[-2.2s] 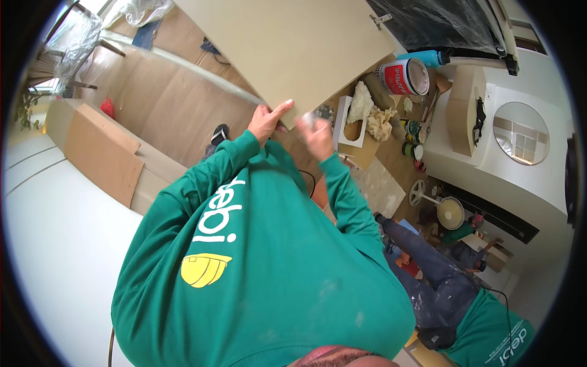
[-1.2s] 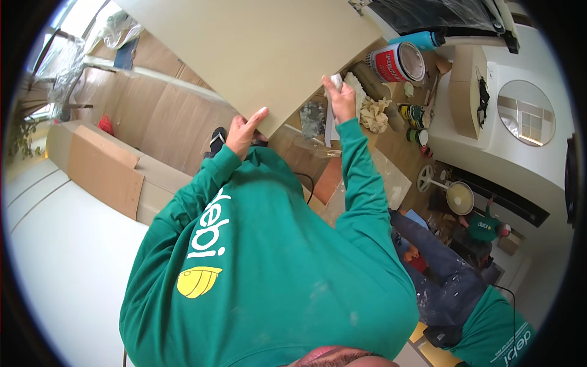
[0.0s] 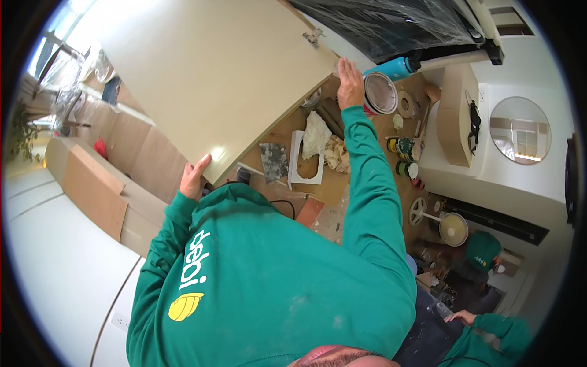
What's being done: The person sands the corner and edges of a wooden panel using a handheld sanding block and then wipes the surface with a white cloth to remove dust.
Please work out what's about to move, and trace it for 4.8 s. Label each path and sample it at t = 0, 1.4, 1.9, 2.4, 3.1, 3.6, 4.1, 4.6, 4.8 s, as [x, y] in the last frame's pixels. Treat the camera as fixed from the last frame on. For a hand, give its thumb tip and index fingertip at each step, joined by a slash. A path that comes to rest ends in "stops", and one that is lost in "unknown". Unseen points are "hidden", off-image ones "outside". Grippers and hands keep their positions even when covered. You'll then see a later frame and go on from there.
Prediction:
beige wooden door panel with hinges: [211, 72] [209, 87] [210, 89] [210, 89] [207, 90] [207, 92] [209, 91] [206, 84] [205, 82]
small sanding block: [339, 70] [248, 162] [243, 169] [240, 171] [229, 184] [231, 180] [226, 182] [250, 152] [250, 155]
left hand: [206, 156]/[212, 150] [216, 152]/[228, 156] [217, 153]/[228, 159] [216, 152]/[226, 158] stops
right hand: [346, 78]/[342, 59] [238, 171]/[240, 155] [236, 171]/[233, 158] [235, 177]/[232, 163] [235, 180]/[227, 171] [240, 175]/[232, 165] [233, 182]/[225, 172] [247, 169]/[238, 157] [256, 161]/[245, 150]

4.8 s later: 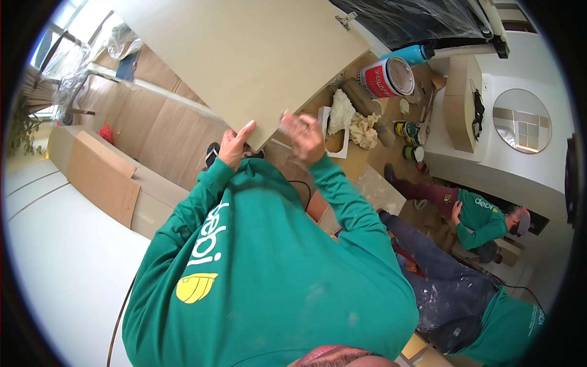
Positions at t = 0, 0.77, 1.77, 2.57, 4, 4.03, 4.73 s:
beige wooden door panel with hinges: [243, 53] [248, 37] [251, 37] [253, 33] [251, 46] stops
small sanding block: [288, 126] [343, 68] [331, 100] hidden hidden hidden hidden
mottled gray sandpaper sheet: [302, 133] [302, 133] [302, 133] [296, 139] [376, 49] [377, 48] [382, 47]
left hand: [251, 122]/[257, 129] [241, 126]/[244, 124] [232, 127]/[237, 129] [242, 124]/[248, 126] [237, 129]/[245, 131] stops
right hand: [293, 132]/[284, 121] [349, 70]/[349, 57] [332, 108]/[335, 97] [297, 139]/[301, 120] [365, 43]/[364, 32] [365, 42]/[364, 31] [375, 40]/[374, 30]

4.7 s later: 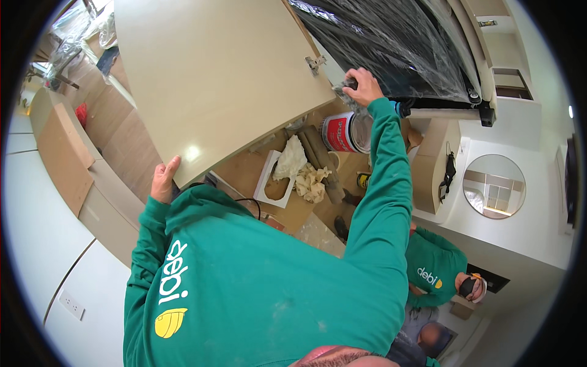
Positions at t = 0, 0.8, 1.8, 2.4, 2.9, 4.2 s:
beige wooden door panel with hinges: [214, 75] [214, 79] [213, 74] [213, 75] [211, 78] [193, 64]
mottled gray sandpaper sheet: [349, 99] [335, 90] [346, 106] [332, 112] [322, 119] [245, 172]
left hand: [175, 158]/[183, 161] [176, 158]/[185, 161] [177, 157]/[185, 161] [177, 156]/[185, 161] [180, 155]/[191, 161] [177, 142]/[191, 154]
right hand: [345, 90]/[348, 79] [339, 89]/[331, 84] [333, 93]/[345, 84] [322, 93]/[336, 86] [311, 101]/[325, 92] [250, 141]/[266, 122]

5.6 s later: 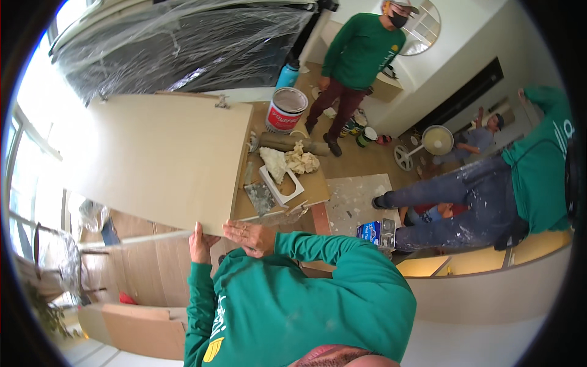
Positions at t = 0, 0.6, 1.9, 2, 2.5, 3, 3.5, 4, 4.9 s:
beige wooden door panel with hinges: [165, 158] [164, 156] [169, 163] [167, 164] [162, 164] [163, 170] [170, 177] [170, 180] [173, 182]
mottled gray sandpaper sheet: [260, 198] [260, 198] [253, 194] [246, 181] [246, 190] [246, 203] stops
left hand: [197, 223]/[210, 221] [194, 221]/[204, 218] [216, 236]/[221, 238] [216, 237]/[222, 240] [212, 236]/[223, 237] [213, 227]/[221, 233] stops
right hand: [246, 246]/[227, 232] [241, 230]/[226, 211] [250, 205]/[252, 189] [243, 195]/[248, 182] [239, 174]/[249, 157] [275, 175]/[264, 159] [239, 220]/[225, 207] [243, 222]/[224, 218] [249, 219]/[243, 207]

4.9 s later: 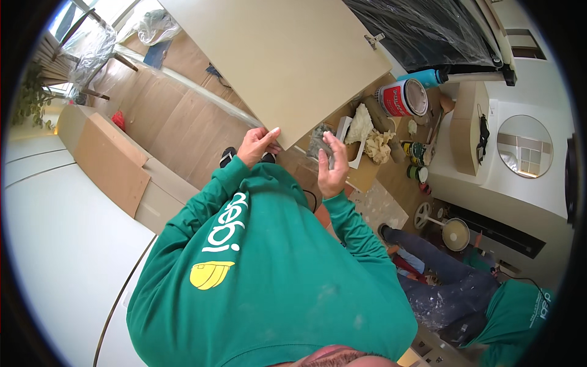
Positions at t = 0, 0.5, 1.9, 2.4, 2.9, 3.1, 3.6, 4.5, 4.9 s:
beige wooden door panel with hinges: [277, 57] [276, 57] [283, 62] [283, 64] [283, 64] [284, 66] [283, 65] [287, 68] [300, 52]
small sanding block: [326, 147] [309, 141] [310, 137] [302, 147] [311, 143] [307, 142] [308, 143] [325, 127] [365, 92]
right hand: [317, 152]/[322, 138] [299, 138]/[305, 144] [300, 134]/[305, 139] [290, 146]/[297, 151] [304, 140]/[307, 146] [295, 141]/[302, 148] [297, 140]/[305, 147] [315, 124]/[321, 131] [357, 87]/[360, 94]

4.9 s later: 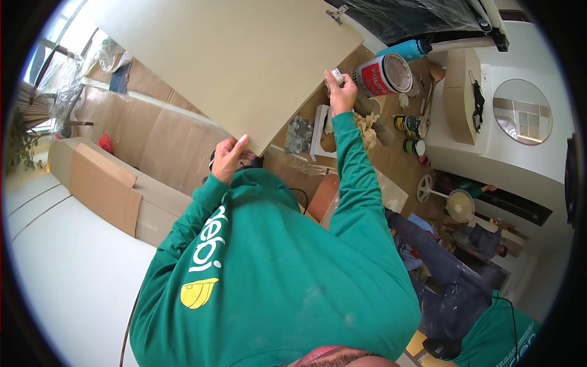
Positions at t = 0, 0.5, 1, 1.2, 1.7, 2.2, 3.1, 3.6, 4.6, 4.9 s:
beige wooden door panel with hinges: [237, 57] [288, 19] [288, 19] [288, 19] [288, 19] [236, 39] [205, 50] [151, 32] [169, 1] outside
small sanding block: [337, 77] [383, 44] [336, 152] [335, 154] [307, 115] [307, 115] hidden hidden hidden hidden
left hand: [246, 136]/[247, 147] [237, 148]/[206, 130] [310, 101]/[321, 68] [333, 68]/[340, 37] [318, 90]/[328, 56] [251, 161]/[223, 141] [259, 113]/[257, 111] [184, 65]/[190, 72] [88, 35]/[97, 35] [93, 24]/[98, 25]
right hand: [326, 72]/[331, 79] [379, 37]/[375, 44] [341, 148]/[337, 152] [341, 153]/[336, 154] [338, 76]/[348, 60] [331, 24]/[348, 15] [274, 114]/[281, 87] [272, 113]/[279, 88] [281, 103]/[300, 93] [314, 113]/[334, 126]

